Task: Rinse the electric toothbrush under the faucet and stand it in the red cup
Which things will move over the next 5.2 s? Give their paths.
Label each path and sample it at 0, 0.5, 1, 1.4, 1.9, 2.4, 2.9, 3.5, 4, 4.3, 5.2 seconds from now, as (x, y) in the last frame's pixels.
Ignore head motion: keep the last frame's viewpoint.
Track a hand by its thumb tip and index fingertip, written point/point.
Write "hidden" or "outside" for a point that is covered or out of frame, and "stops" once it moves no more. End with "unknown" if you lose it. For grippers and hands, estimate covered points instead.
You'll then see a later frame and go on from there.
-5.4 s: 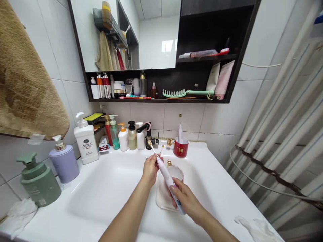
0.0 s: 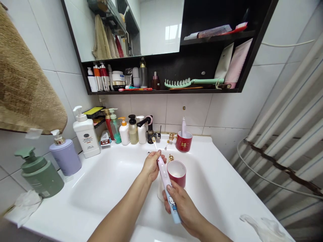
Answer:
pink and blue electric toothbrush with cartoon print: (168, 186) (180, 151) (178, 162) (207, 145) (204, 134) stops
plain pink and blue electric toothbrush: (184, 130) (184, 130) (184, 130) (184, 130) (184, 130) (185, 138) (178, 163) (175, 184) (168, 187) (168, 187) (169, 189)
red cup with gold handle: (177, 174) (177, 178) (179, 182) (207, 165) (204, 149) (201, 146) stops
red cup with gold handle and gold emblem: (184, 142) (184, 142) (184, 142) (184, 142) (184, 142) (186, 152) (180, 184) (177, 175) stops
white toothbrush head with yellowish bristles: (155, 145) (187, 122) (182, 139) (212, 119) (208, 115) (213, 115) stops
white toothbrush head with brownish bristles: (184, 112) (184, 112) (184, 112) (184, 112) (184, 112) (185, 118) (177, 138) (157, 148) (152, 149) (151, 149) (151, 152)
left hand: (161, 150)/(159, 154) (171, 163)/(171, 161) (176, 183)/(181, 180) (205, 164)/(210, 160) (203, 145)/(208, 142) (184, 155)/(189, 153) (178, 186)/(182, 182) (163, 157)/(166, 159) (157, 155)/(157, 157) stops
right hand: (168, 183)/(164, 188) (175, 153)/(174, 153) (178, 159)/(176, 164) (204, 142)/(201, 146) (202, 133)/(202, 132) (204, 134)/(206, 131) (176, 159)/(177, 163) (169, 178)/(168, 180) (165, 181)/(165, 187) (165, 182)/(163, 186) (166, 183)/(162, 185)

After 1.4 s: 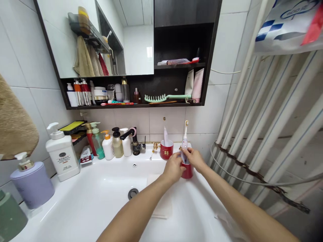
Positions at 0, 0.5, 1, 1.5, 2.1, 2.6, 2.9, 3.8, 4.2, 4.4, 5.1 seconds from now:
pink and blue electric toothbrush with cartoon print: (184, 151) (183, 141) stops
plain pink and blue electric toothbrush: (166, 139) (166, 139) (166, 147) (160, 173) (156, 194) (150, 198) (150, 199) (151, 201) (152, 200) (154, 197) (155, 189)
red cup with gold handle: (186, 170) (184, 155) (181, 153) stops
red cup with gold handle and gold emblem: (167, 150) (167, 150) (168, 160) (164, 193) (162, 184) stops
white toothbrush head with brownish bristles: (165, 123) (165, 123) (165, 128) (159, 148) (140, 160) (135, 161) (134, 162) (134, 165) hidden hidden hidden
left hand: (183, 169)/(186, 165) (182, 152)/(185, 149) (166, 164)/(170, 161) (161, 196)/(165, 191) (144, 169)/(148, 169) (140, 167)/(140, 169) (140, 167)/(140, 169) (139, 168)/(139, 170) (135, 167)/(136, 170) (142, 166)/(142, 168) (150, 154)/(147, 155)
right hand: (181, 149)/(180, 153) (181, 140)/(181, 140) (181, 142)/(183, 139) (158, 168)/(159, 172) (151, 189)/(150, 192) (147, 193)/(147, 200) (147, 194)/(146, 199) (148, 195)/(145, 198) (150, 198)/(147, 201) (151, 196)/(150, 201) (154, 191)/(150, 193)

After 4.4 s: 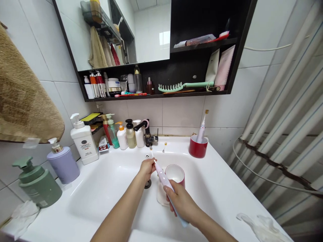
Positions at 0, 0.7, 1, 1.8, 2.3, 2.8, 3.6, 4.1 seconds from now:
plain pink and blue electric toothbrush: (169, 189) (168, 183) (171, 179) (169, 190) (170, 189) (171, 188) (175, 186) (176, 166)
red cup with gold handle and gold emblem: (175, 177) (175, 177) (175, 177) (175, 177) (175, 177) (175, 177) (175, 177) (178, 186)
white toothbrush head with tan bristles: (165, 147) (165, 147) (161, 148) (149, 151) (152, 151) (154, 150) (162, 144) (177, 138)
left hand: (155, 158)/(155, 159) (163, 147)/(160, 148) (166, 150)/(167, 150) (154, 153)/(153, 157) (159, 154)/(156, 160) (162, 154)/(162, 161) (166, 154)/(168, 158) (174, 188)/(176, 186)
right hand: (166, 187)/(164, 192) (168, 183)/(164, 184) (170, 179)/(166, 180) (166, 186)/(164, 190) (166, 185)/(164, 189) (167, 183)/(164, 184) (171, 172)/(169, 179) (173, 162)/(174, 166)

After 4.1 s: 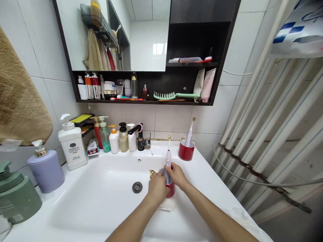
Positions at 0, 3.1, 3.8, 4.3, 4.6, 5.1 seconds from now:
plain pink and blue electric toothbrush: (168, 169) (171, 136) stops
red cup with gold handle and gold emblem: (169, 188) (172, 147) stops
white toothbrush head with tan bristles: (169, 142) (171, 120) stops
right hand: (166, 165)/(166, 168) (217, 210)/(211, 197) (167, 180)/(164, 181) (167, 182)/(164, 183) stops

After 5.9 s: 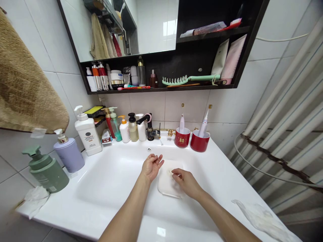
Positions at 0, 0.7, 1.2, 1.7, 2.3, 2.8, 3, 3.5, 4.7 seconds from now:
pink and blue electric toothbrush with cartoon print: (202, 130) (202, 130) (202, 130) (202, 130) (202, 130) (202, 130) (202, 130) (202, 130) (175, 164)
red cup with gold handle: (200, 141) (200, 141) (200, 141) (200, 141) (200, 141) (200, 141) (200, 141) (197, 142) (173, 179)
white toothbrush head with yellowish bristles: (208, 111) (208, 111) (208, 111) (208, 111) (208, 111) (208, 111) (208, 111) (208, 111) (175, 136)
left hand: (157, 158)/(153, 157) (156, 158)/(152, 156) (159, 165)/(158, 163) (166, 170)/(166, 170) (179, 164)/(173, 147) (201, 148)/(180, 119) (167, 114)/(183, 134) (170, 140)/(179, 160) (176, 155)/(175, 150)
right hand: (174, 174)/(171, 174) (173, 177)/(170, 177) (173, 178)/(170, 178) (177, 173)/(174, 173) (190, 158)/(188, 148) (196, 138)/(208, 117) (215, 116)/(203, 138) (199, 131)/(197, 143) (175, 178)/(174, 178)

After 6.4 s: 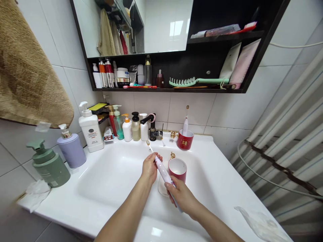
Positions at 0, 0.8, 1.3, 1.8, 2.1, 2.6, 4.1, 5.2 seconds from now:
pink and blue electric toothbrush with cartoon print: (167, 179) (168, 178) (182, 170) (192, 158) (199, 153) (209, 151) (210, 152) (173, 176)
white toothbrush head with yellowish bristles: (150, 147) (150, 149) hidden hidden hidden hidden hidden (157, 141)
left hand: (156, 154)/(157, 153) (155, 155)/(156, 155) (161, 150)/(161, 151) (174, 141)/(171, 143) (189, 137)/(184, 136) (185, 137)/(185, 133) (166, 142)/(163, 143) (161, 146)/(158, 150)
right hand: (166, 182)/(166, 186) (167, 183)/(167, 187) (175, 178)/(173, 182) (179, 174)/(175, 175) (182, 171)/(177, 168) (187, 167)/(182, 161) (193, 164)/(188, 161) (170, 182)/(170, 190)

